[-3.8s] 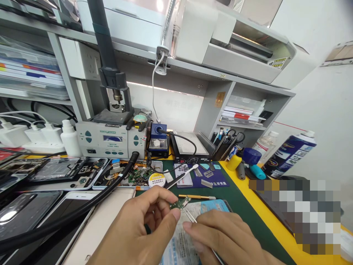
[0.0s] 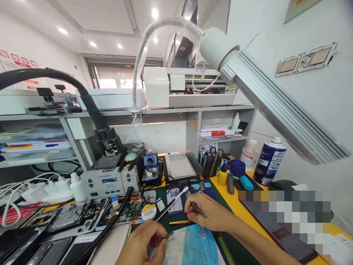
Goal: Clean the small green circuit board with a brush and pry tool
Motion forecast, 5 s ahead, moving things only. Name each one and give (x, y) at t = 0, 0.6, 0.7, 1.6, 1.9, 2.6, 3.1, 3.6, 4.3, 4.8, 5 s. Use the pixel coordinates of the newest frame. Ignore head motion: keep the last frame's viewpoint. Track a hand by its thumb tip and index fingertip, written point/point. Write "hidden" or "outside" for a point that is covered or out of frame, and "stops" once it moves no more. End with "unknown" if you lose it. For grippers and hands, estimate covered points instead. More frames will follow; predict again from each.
metal tweezers: (200, 211) (199, 210) (199, 210) (197, 214) (201, 210) (196, 225) (193, 229) (194, 245) (193, 251) (192, 253) (190, 249)
orange-handled pry tool: (181, 222) (181, 222) (181, 222) (178, 213) (172, 207) (171, 205) (169, 208) (168, 210) (169, 210) stops
left hand: (164, 237)/(166, 244) (166, 240)/(170, 245) (166, 240)/(170, 246) (167, 241)/(170, 247) (166, 241)/(170, 249) (165, 241)/(170, 251) stops
right hand: (184, 218)/(187, 216) (185, 219)/(186, 217) (185, 220)/(186, 217) (184, 214)/(187, 213) (180, 211)/(188, 209) (174, 211)/(179, 210) (174, 214)/(177, 214) (175, 218)/(175, 220) (177, 220)/(174, 221) (176, 224)/(173, 223) (174, 224)/(172, 223)

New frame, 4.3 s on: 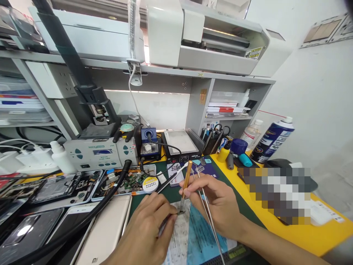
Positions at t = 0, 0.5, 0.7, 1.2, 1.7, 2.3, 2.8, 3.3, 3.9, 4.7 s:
small green circuit board: (180, 212) (180, 212) (179, 211) (178, 208) (177, 207) (176, 202) (176, 200) (175, 201) (174, 202) (175, 206)
metal tweezers: (212, 224) (209, 225) (206, 220) (207, 215) (204, 221) (206, 215) (208, 216) (217, 202) (217, 214) (216, 230)
orange-handled pry tool: (186, 183) (186, 185) (186, 183) (191, 176) (192, 180) (193, 176) (194, 175) (194, 176) (199, 193) (199, 193)
left hand: (172, 213)/(180, 220) (172, 213)/(178, 220) (172, 212)/(178, 221) (172, 210)/(176, 219) (170, 210)/(175, 216) (169, 208)/(175, 212) (168, 207)/(174, 210) (167, 206)/(174, 210) (168, 207)/(173, 212) (168, 208)/(173, 216)
right hand: (189, 193)/(188, 195) (187, 197)/(186, 197) (185, 197)/(184, 197) (187, 187)/(188, 186) (187, 195)/(185, 194) (188, 186)/(188, 186) (189, 186)/(190, 185) (196, 175)/(199, 173) unknown

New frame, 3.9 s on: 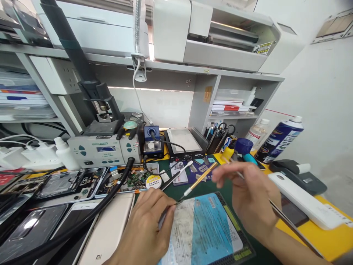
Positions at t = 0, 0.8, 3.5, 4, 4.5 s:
metal tweezers: (224, 215) (223, 232) hidden hidden (240, 225)

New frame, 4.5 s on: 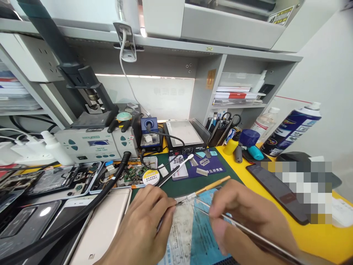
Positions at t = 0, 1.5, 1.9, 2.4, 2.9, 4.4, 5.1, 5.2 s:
small green circuit board: (178, 203) (180, 205) (180, 205) (180, 209) (182, 212) (184, 215) stops
metal tweezers: (248, 233) (215, 194) (236, 199) (219, 221) hidden (220, 227) (223, 224) (223, 225)
orange-handled pry tool: (205, 189) (193, 184) (194, 181) stops
left hand: (170, 207)/(179, 207) (171, 209)/(178, 209) (171, 207)/(179, 207) (168, 209)/(179, 211) (168, 214)/(179, 216) (167, 215)/(177, 223) stops
right hand: (211, 215)/(211, 221) (200, 188)/(192, 187) (203, 184)/(196, 181) (202, 218)/(201, 221) unknown

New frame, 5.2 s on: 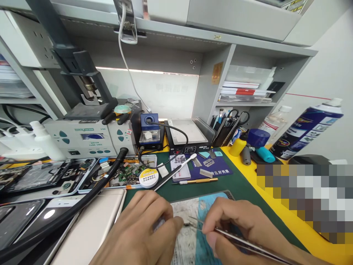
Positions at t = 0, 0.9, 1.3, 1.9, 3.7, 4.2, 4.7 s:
left hand: (166, 223)/(177, 235) (167, 223)/(178, 234) (166, 224)/(180, 233) (168, 221)/(181, 229) (166, 218)/(181, 223) (172, 222)/(183, 220) (170, 216)/(183, 223)
right hand: (209, 235)/(210, 243) (211, 234)/(209, 243) (210, 235)/(204, 243) (209, 231)/(200, 237) unknown

